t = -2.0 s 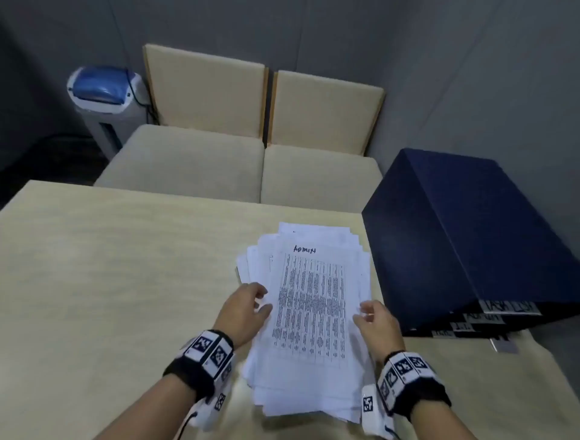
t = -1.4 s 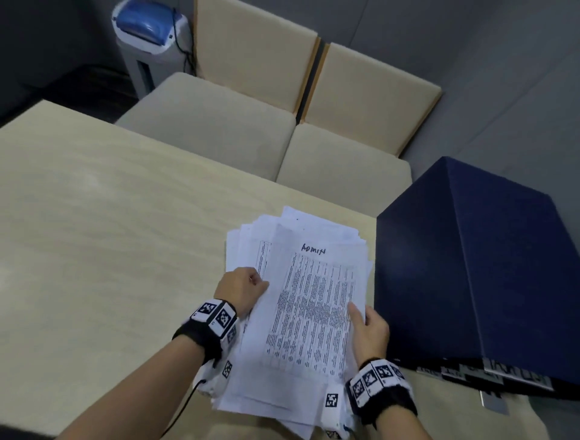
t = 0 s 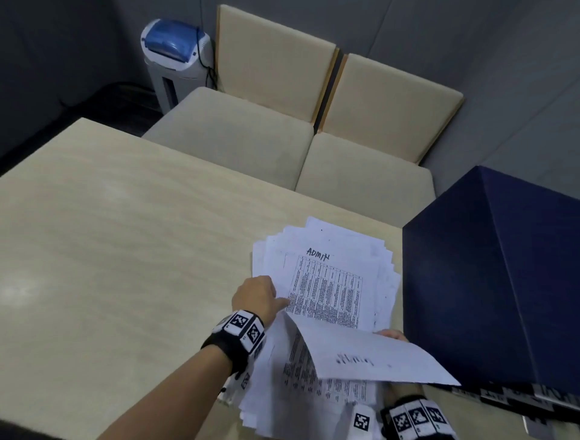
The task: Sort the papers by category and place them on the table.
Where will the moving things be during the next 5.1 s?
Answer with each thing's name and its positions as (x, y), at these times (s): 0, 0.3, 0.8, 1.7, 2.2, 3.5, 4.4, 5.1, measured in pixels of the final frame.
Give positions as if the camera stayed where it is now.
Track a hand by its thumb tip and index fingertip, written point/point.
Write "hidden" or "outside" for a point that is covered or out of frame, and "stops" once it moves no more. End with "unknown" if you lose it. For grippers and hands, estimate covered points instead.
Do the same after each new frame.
printed sheets headed ADMIN: (319, 349) (326, 338) (328, 338) (336, 254) (207, 226) hidden (70, 162) (70, 162)
printed sheets headed I.T: hidden hidden (313, 284) (313, 284) (313, 284) (313, 284) (313, 284) (310, 329)
left hand: (287, 296)/(272, 297) (269, 292)/(279, 285) (260, 284)/(263, 281) (289, 239)/(282, 235) (148, 244)/(148, 236) unknown
right hand: (374, 343)/(373, 337) (371, 330)/(375, 315) (379, 326)/(378, 316) (364, 275)/(361, 283) (258, 265)/(260, 258) unknown

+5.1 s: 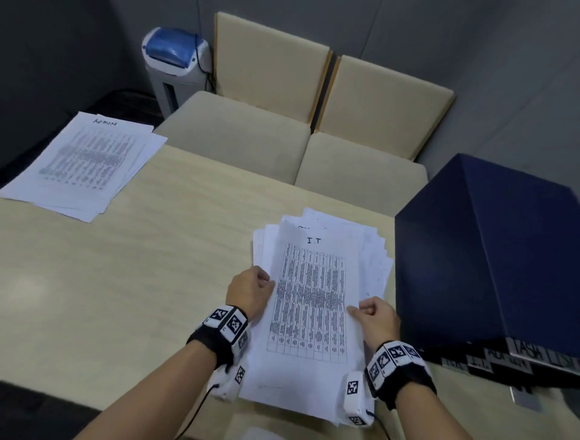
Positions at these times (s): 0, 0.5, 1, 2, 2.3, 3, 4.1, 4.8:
printed sheets headed I.T: (308, 308) (327, 321) (314, 330) (237, 267) (79, 309) outside outside outside
printed sheets headed ADMIN: hidden hidden (297, 287) (297, 287) (297, 287) (297, 287) (303, 327) (302, 326)
left hand: (272, 278)/(267, 280) (253, 266)/(245, 282) (257, 298)/(270, 293) (179, 268)/(169, 281) outside outside (262, 283)/(257, 278) (261, 274)/(237, 293)
right hand: (350, 307)/(359, 308) (375, 322)/(367, 313) (371, 302)/(370, 308) (275, 255)/(285, 263) (267, 296)/(268, 295) (270, 307)/(271, 308) (341, 309)/(352, 306) (352, 322)/(353, 316)

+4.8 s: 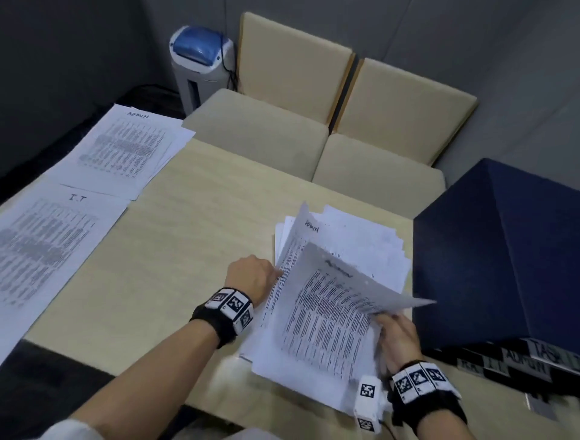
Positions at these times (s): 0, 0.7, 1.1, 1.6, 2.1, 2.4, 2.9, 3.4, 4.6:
printed sheets headed ADMIN: (322, 318) (326, 334) (320, 277) (189, 213) (155, 186) (138, 173) (114, 154) stops
printed sheet headed IT: hidden (314, 270) (314, 270) (314, 270) (314, 270) (314, 270) (314, 270) (304, 298) (304, 270)
left hand: (285, 265)/(261, 282) (280, 283)/(269, 287) (279, 247)/(270, 271) (136, 210)/(138, 210) unknown
right hand: (370, 317)/(372, 311) (376, 319)/(383, 301) (356, 270)/(359, 273) (308, 282)/(310, 286) unknown

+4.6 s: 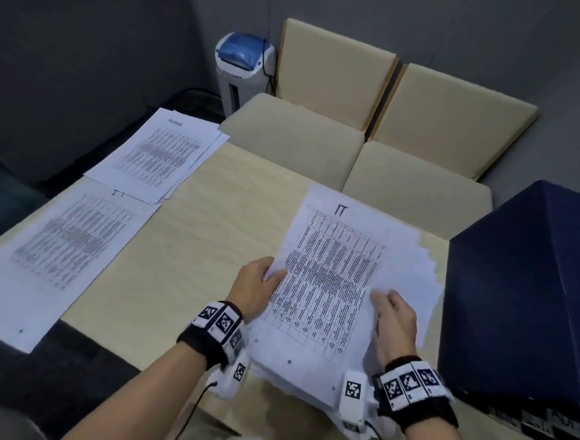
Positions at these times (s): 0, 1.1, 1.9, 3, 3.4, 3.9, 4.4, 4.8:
printed sheet headed IT: (322, 286) (76, 258) (80, 241) stops
printed sheets headed HR: hidden (331, 304) (335, 313) (361, 329) (339, 332) (348, 339) (347, 318) (350, 325)
left hand: (287, 267)/(281, 276) (55, 214)/(35, 205) (309, 284)/(297, 288) (302, 281)/(298, 282) (310, 267)/(306, 265) (307, 277)/(315, 277) (309, 274)/(298, 278) (290, 272)/(305, 263)
right hand: (374, 293)/(375, 293) (337, 314)/(345, 314) (371, 320)/(391, 319) (407, 333)/(410, 332) (382, 322)/(393, 319) (396, 336)/(397, 331) (392, 321)/(395, 319) (387, 325)/(395, 315)

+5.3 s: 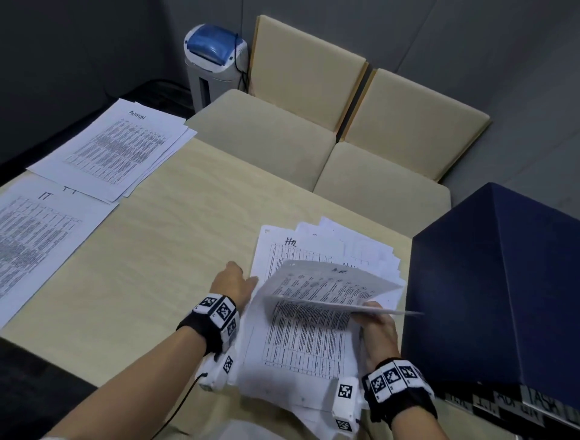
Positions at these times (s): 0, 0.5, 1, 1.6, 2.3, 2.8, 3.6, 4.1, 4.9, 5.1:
printed sheets headed HR: (310, 327) (307, 332) (302, 285) (181, 221) (195, 178) stops
printed sheets headed Task List: hidden hidden hidden (311, 307) (311, 307) (311, 307) (317, 344) (316, 362) (333, 376) (330, 373)
left hand: (252, 277)/(244, 276) (269, 289)/(262, 283) (260, 290)/(261, 273) (128, 210)/(124, 197) (208, 222)/(205, 194) (287, 288)/(280, 278) (295, 298)/(285, 303) (279, 294)/(283, 289) (301, 316)/(290, 295) (296, 317)/(287, 314)
right hand: (349, 317)/(356, 309) (345, 323)/(348, 307) (340, 292)/(345, 284) (308, 305)/(310, 301) (317, 303)/(316, 302) (359, 330)/(373, 328) (347, 341)/(355, 344) (361, 360)/(364, 351) (380, 363)/(382, 357) (378, 362)/(380, 353)

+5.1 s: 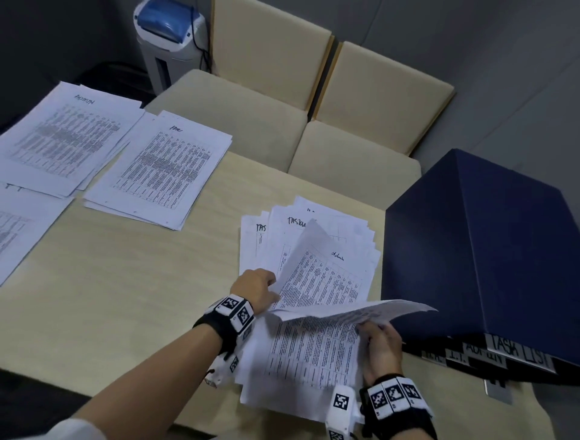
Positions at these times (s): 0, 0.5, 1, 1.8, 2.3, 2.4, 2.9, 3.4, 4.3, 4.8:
printed sheets headed Task List: (313, 347) (319, 322) (259, 260) (84, 306) (63, 313) stops
printed sheets with cursive Admin heading: (315, 279) (286, 309) (286, 309) (286, 309) (286, 309) (286, 309) (286, 315) (301, 319) (290, 340) (257, 288)
left hand: (276, 297)/(266, 295) (267, 278)/(264, 267) (213, 253)/(218, 252) (20, 302)/outside (232, 258)/(231, 253) (252, 268)/(246, 258) (257, 269)/(248, 274) (263, 278)/(251, 278) (246, 291)/(256, 282) (217, 303)/(220, 287)
right hand: (358, 330)/(359, 322) (356, 319)/(355, 315) (315, 264)/(315, 262) (297, 284)/(298, 287) (328, 307)/(362, 318) (332, 313)/(359, 322) (341, 308)/(346, 310) (349, 308)/(359, 321) (333, 312)/(336, 306) (305, 265)/(308, 260)

